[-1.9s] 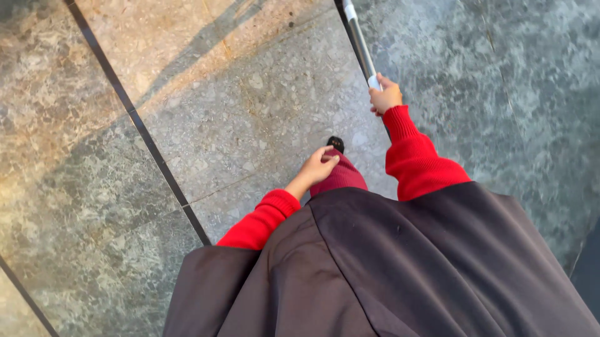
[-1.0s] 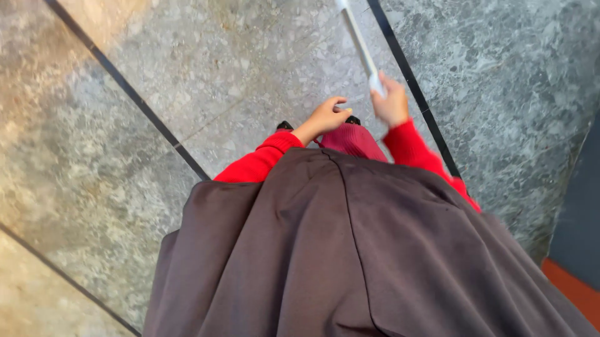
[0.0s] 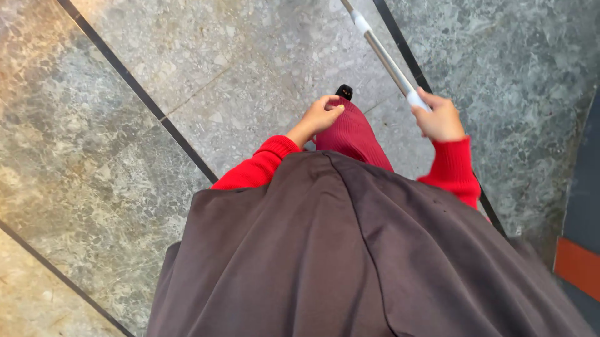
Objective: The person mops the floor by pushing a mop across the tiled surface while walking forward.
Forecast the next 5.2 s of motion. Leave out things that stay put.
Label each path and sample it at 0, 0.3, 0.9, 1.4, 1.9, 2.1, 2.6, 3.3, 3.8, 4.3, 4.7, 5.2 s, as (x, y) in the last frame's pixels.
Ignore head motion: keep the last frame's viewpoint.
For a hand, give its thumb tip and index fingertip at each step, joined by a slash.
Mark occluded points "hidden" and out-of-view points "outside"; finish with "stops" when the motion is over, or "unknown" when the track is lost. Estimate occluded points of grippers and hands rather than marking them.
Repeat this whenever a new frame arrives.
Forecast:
mop with silver and white handle: (367, 33) (370, 77) outside outside (405, 139) (400, 129) (426, 33) (447, 138) (437, 212) (465, 127) (475, 139) (470, 274)
left hand: (343, 107)/(339, 97) (357, 136)/(354, 126) (375, 102)/(369, 94) (381, 114)/(374, 104) (393, 179)/(390, 166) (388, 171)/(386, 160) (394, 162)/(387, 152) (409, 193)/(405, 180) (432, 244)/(428, 227) (445, 229)/(438, 214) (440, 248)/(431, 234) (438, 287)/(434, 272)
right hand: (414, 107)/(419, 88) (420, 158)/(424, 141) (404, 4)/outside (429, 58)/(434, 43) (434, 217)/(439, 201) (425, 205)/(429, 188) (435, 75)/(438, 61) (467, 204)/(469, 189) (451, 286)/(455, 270) (471, 179)/(476, 166) (488, 187)/(492, 173) (490, 336)/(493, 320)

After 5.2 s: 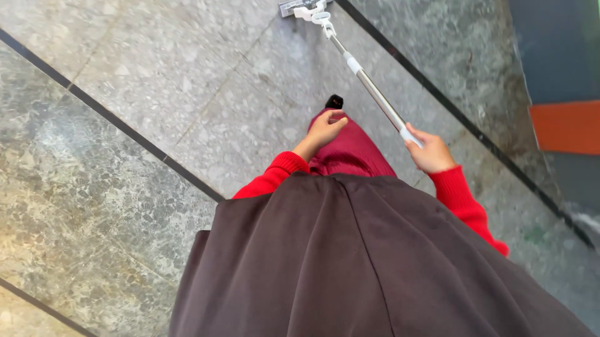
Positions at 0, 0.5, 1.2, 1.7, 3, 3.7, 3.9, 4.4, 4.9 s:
mop with silver and white handle: (358, 71) (350, 69) (444, 148) (435, 175) (492, 200) (472, 122) (484, 103) (518, 165) (540, 221)
left hand: (345, 121)/(343, 112) (343, 150)/(337, 139) (534, 332)/(516, 319) (486, 275)/(486, 267) (501, 236)/(496, 223) (482, 203)/(475, 187) (467, 187)/(459, 172) (510, 220)/(502, 205) (539, 257)/(532, 241)
right hand: (407, 142)/(407, 125) (382, 125)/(383, 111) (464, 168)/(463, 152) (476, 243)/(478, 226) (549, 284)/(546, 267) (492, 181)/(493, 168) (494, 126)/(495, 115) (551, 227)/(550, 214) (593, 311)/(592, 297)

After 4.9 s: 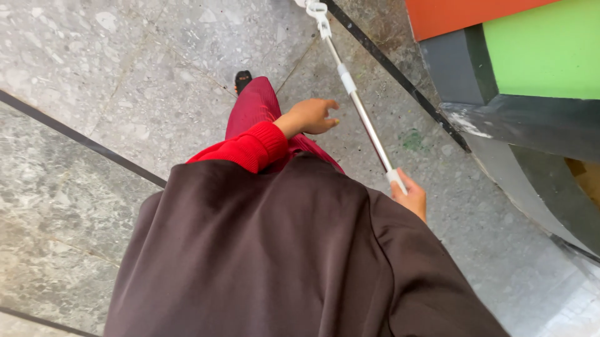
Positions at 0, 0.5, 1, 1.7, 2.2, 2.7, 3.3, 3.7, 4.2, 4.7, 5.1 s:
mop with silver and white handle: (351, 88) outside (371, 31) (383, 105) (378, 29) (319, 79) outside (212, 153) (145, 222) outside outside
left hand: (335, 125)/(336, 110) (288, 78)/(284, 63) (295, 88)/(291, 71) (356, 150)/(356, 137) (318, 147)/(311, 131) (279, 122)/(275, 107) (236, 118)/(236, 97) (257, 144)/(217, 105) (176, 186)/(174, 176) outside outside
right hand: (393, 183)/(399, 170) (343, 10)/outside (387, 78)/(392, 61) (405, 193)/(409, 183) (382, 101)/(392, 77) (372, 165)/(377, 142) (289, 52)/(291, 42) (291, 178)/(279, 169) (169, 313)/(174, 297) outside outside

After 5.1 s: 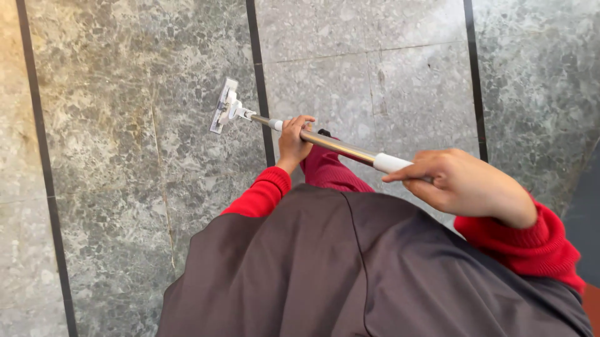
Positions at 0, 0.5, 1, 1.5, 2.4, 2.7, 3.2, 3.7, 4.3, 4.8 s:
mop with silver and white handle: (313, 139) outside outside outside outside outside outside outside outside outside
left hand: (308, 128)/(312, 123) outside outside outside outside outside outside outside outside outside
right hand: (404, 186)/(382, 177) outside outside outside outside outside outside outside outside outside

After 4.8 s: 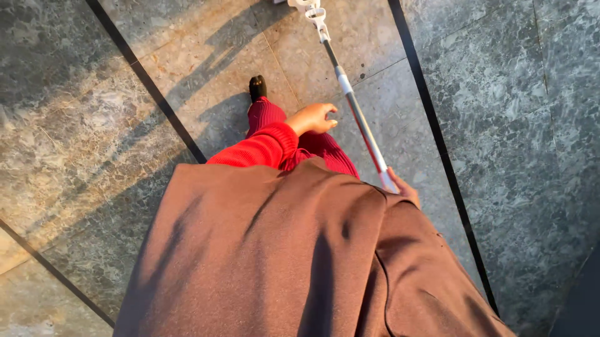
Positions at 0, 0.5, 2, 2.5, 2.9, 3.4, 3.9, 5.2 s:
mop with silver and white handle: (349, 93) outside (298, 87) (242, 6) outside outside (251, 24) outside
left hand: (336, 124)/(336, 110) (289, 88)/(289, 76) (322, 113)/(319, 99) (296, 116)/(296, 91) (207, 36)/(194, 12) (201, 30)/(193, 16) (304, 103)/(301, 88) (197, 34)/(196, 27)
right hand: (387, 176)/(390, 168) (344, 37)/(349, 21) (361, 167)/(361, 147) (291, 90)/(297, 78) outside outside (312, 97)/(313, 81) outside

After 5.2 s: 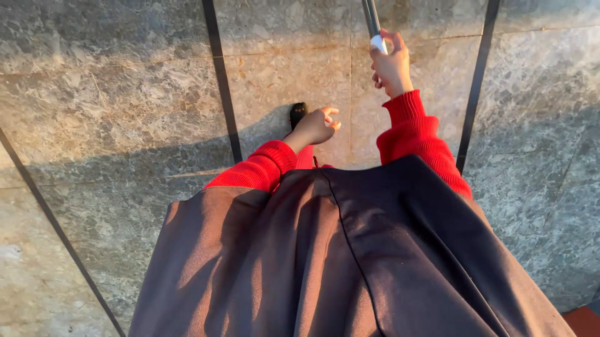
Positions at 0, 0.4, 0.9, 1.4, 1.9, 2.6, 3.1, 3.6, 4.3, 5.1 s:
mop with silver and white handle: (370, 16) (352, 4) (348, 133) (349, 204) (323, 88) (318, 13) (307, 143) (287, 195) (250, 40) (236, 77)
left hand: (339, 127)/(336, 113) (329, 120)/(324, 104) (370, 208)/(351, 170) (373, 233)/(355, 189) (340, 174)/(330, 144) (277, 112)/(266, 91) (327, 195)/(319, 171) (320, 229)/(318, 203) (249, 142)/(254, 129) (261, 161)/(262, 148)
right hand: (372, 46)/(379, 34) (353, 38)/(361, 25) (368, 200)/(374, 184) (370, 276)/(375, 260) (337, 154)/(343, 140) (314, 22)/(323, 9) (317, 185)/(325, 171) (308, 263)/(314, 247) (261, 89)/(272, 76) (254, 141)/(264, 124)

